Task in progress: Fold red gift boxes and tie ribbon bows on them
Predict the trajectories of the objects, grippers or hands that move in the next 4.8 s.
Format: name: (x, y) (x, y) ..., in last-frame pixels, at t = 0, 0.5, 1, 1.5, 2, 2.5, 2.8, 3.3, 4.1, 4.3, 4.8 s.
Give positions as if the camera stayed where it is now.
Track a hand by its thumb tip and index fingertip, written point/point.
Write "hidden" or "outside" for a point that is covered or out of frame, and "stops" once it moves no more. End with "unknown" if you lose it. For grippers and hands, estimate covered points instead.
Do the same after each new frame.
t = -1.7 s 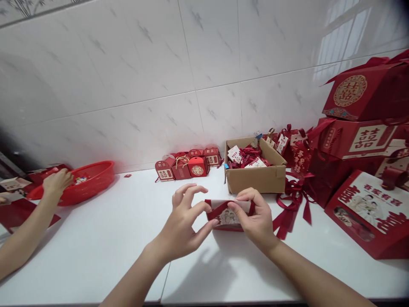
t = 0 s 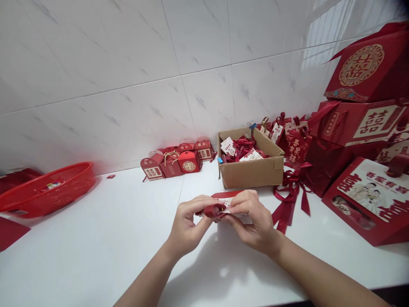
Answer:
dark red strap handle: (214, 211) (214, 224) (214, 223) (218, 224) (220, 227) (220, 227) (218, 225) (218, 223) (215, 220) (217, 222) (216, 175)
left hand: (217, 211)/(226, 209) (215, 223)/(228, 216) (214, 218)/(220, 217) (215, 219)/(222, 218) (215, 219)/(222, 221) (214, 217)/(222, 220) (216, 218)/(222, 218) (214, 219)/(221, 217) (212, 219)/(210, 207) (212, 221)/(208, 210) (217, 209)/(210, 189)
right hand: (228, 213)/(231, 216) (228, 217)/(230, 219) (227, 217)/(231, 221) (227, 217)/(226, 217) (228, 219)/(225, 219) (227, 218)/(222, 217) (227, 215)/(223, 214) (229, 214)/(225, 218) (227, 217)/(222, 218) (227, 217)/(221, 219) (233, 191)/(234, 183)

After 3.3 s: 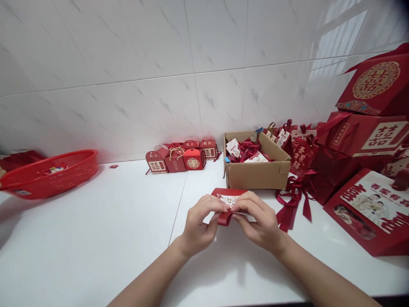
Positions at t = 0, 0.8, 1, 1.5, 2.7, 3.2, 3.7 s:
red gift box with illustrated white flap and window: (227, 201) (224, 201) (224, 203) (226, 199) (291, 131) hidden hidden
dark red strap handle: (224, 218) (222, 215) (224, 217) (223, 173) (292, 108) hidden hidden
left hand: (220, 214)/(229, 212) (218, 214)/(219, 202) (218, 216)/(216, 204) (221, 207)/(215, 186) (220, 203)/(211, 176) (218, 199)/(207, 179) (201, 162)/(188, 152)
right hand: (235, 211)/(233, 213) (233, 213)/(229, 213) (234, 213)/(229, 214) (240, 189)/(241, 182) (291, 125)/(292, 119) (270, 142)/(268, 133) (230, 209)/(219, 201)

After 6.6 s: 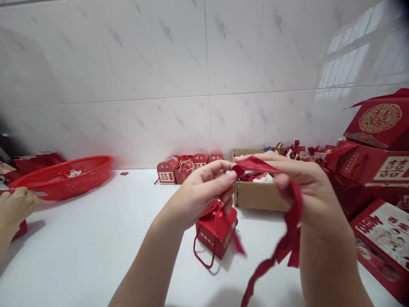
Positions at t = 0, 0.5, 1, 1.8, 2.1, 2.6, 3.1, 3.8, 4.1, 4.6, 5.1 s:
small red gift box with rope handle: (216, 232) (216, 232) (216, 232) (216, 230) (215, 231) (214, 232) (213, 224) (213, 223) (217, 223) stops
red satin ribbon: (291, 200) (270, 173) (246, 194) (248, 245) (237, 248) (235, 260) (236, 232) (240, 219) (246, 228) (244, 226) (243, 225)
left hand: (234, 170)/(240, 176) (228, 205)/(223, 214) (209, 193)/(215, 197) (211, 211)/(218, 205) (213, 213)/(221, 209) (216, 212)/(221, 212) (218, 180)/(221, 184) (210, 210)/(204, 195) (207, 203)/(206, 188) (206, 203)/(206, 192) (204, 205)/(205, 204)
right hand: (268, 178)/(241, 172) (320, 140)/(317, 160) unknown

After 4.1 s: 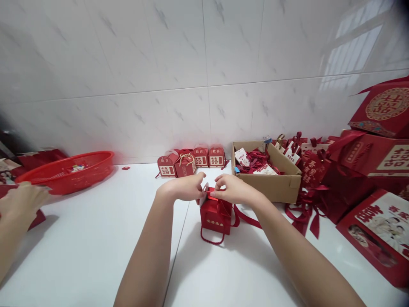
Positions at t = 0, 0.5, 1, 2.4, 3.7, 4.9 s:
small red gift box with rope handle: (216, 214) (216, 215) (216, 214) (217, 214) (190, 218) (213, 225)
red satin ribbon: (244, 218) (243, 217) (242, 215) (242, 216) (216, 195) (208, 204)
left hand: (206, 195)/(206, 181) (205, 196)/(206, 185) (203, 197)/(205, 196) (198, 184)/(201, 185) (144, 144)/(145, 143) (156, 143)/(142, 137)
right hand: (211, 192)/(218, 197) (210, 191)/(214, 194) (211, 197)/(216, 199) (211, 185)/(215, 193) (274, 179)/(274, 181) (262, 135)/(256, 132)

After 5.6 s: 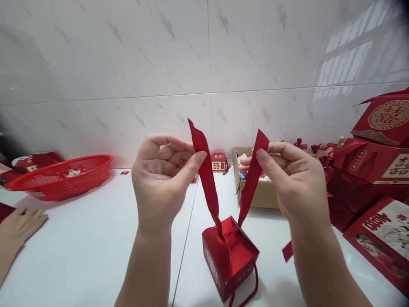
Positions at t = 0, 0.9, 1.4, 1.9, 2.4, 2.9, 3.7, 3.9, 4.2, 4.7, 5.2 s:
small red gift box with rope handle: (229, 258) (237, 259) (238, 258) (238, 258) (238, 258) (238, 258) (238, 258) (238, 258) (238, 258) (245, 280) outside
red satin ribbon: (227, 235) (236, 240) (237, 240) (235, 240) (227, 201) (227, 208) (238, 243) (238, 239) (242, 253) (239, 242) (240, 250)
left hand: (203, 153)/(190, 148) (220, 160)/(209, 156) (235, 168)/(223, 155) (228, 174)/(225, 188) (218, 179)/(230, 193) (234, 181)/(218, 176) (156, 260)/(152, 257) (162, 258)/(163, 251) (223, 248)/(224, 231) (233, 250)/(232, 234) (228, 234)/(218, 251)
right hand: (259, 152)/(257, 151) (255, 155)/(254, 154) (237, 168)/(222, 166) (241, 170)/(234, 180) (243, 186)/(233, 191) (239, 181)/(227, 180) (333, 247)/(347, 267) (333, 249)/(333, 251) (270, 261)/(259, 221) (246, 266)/(233, 237) (257, 249)/(273, 264)

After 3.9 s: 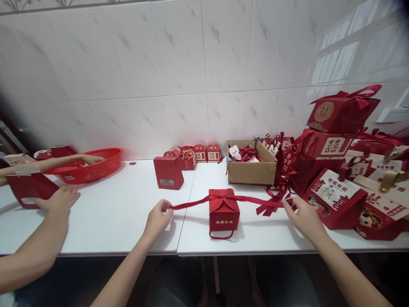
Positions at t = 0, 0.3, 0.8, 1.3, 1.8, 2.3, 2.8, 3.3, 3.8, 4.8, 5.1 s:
red satin ribbon: (222, 198) (222, 200) (221, 197) (222, 200) (225, 202) (230, 200) (233, 190) (224, 196) stops
left hand: (171, 211)/(171, 207) (211, 197)/(212, 190) (218, 201)/(218, 193) (215, 192)/(208, 204) (214, 194)/(208, 202) (213, 195)/(209, 200) (229, 190)/(231, 193) (223, 191)/(225, 185) (218, 196)/(207, 205) (220, 197)/(219, 199) (222, 195)/(222, 195)
right hand: (282, 200)/(284, 204) (236, 199)/(234, 182) (224, 207)/(218, 194) (231, 197)/(242, 207) (236, 200)/(249, 206) (251, 197)/(248, 201) (237, 192)/(234, 187) (224, 195)/(226, 197) (226, 195)/(224, 197) (227, 196)/(225, 193) (226, 196)/(218, 190)

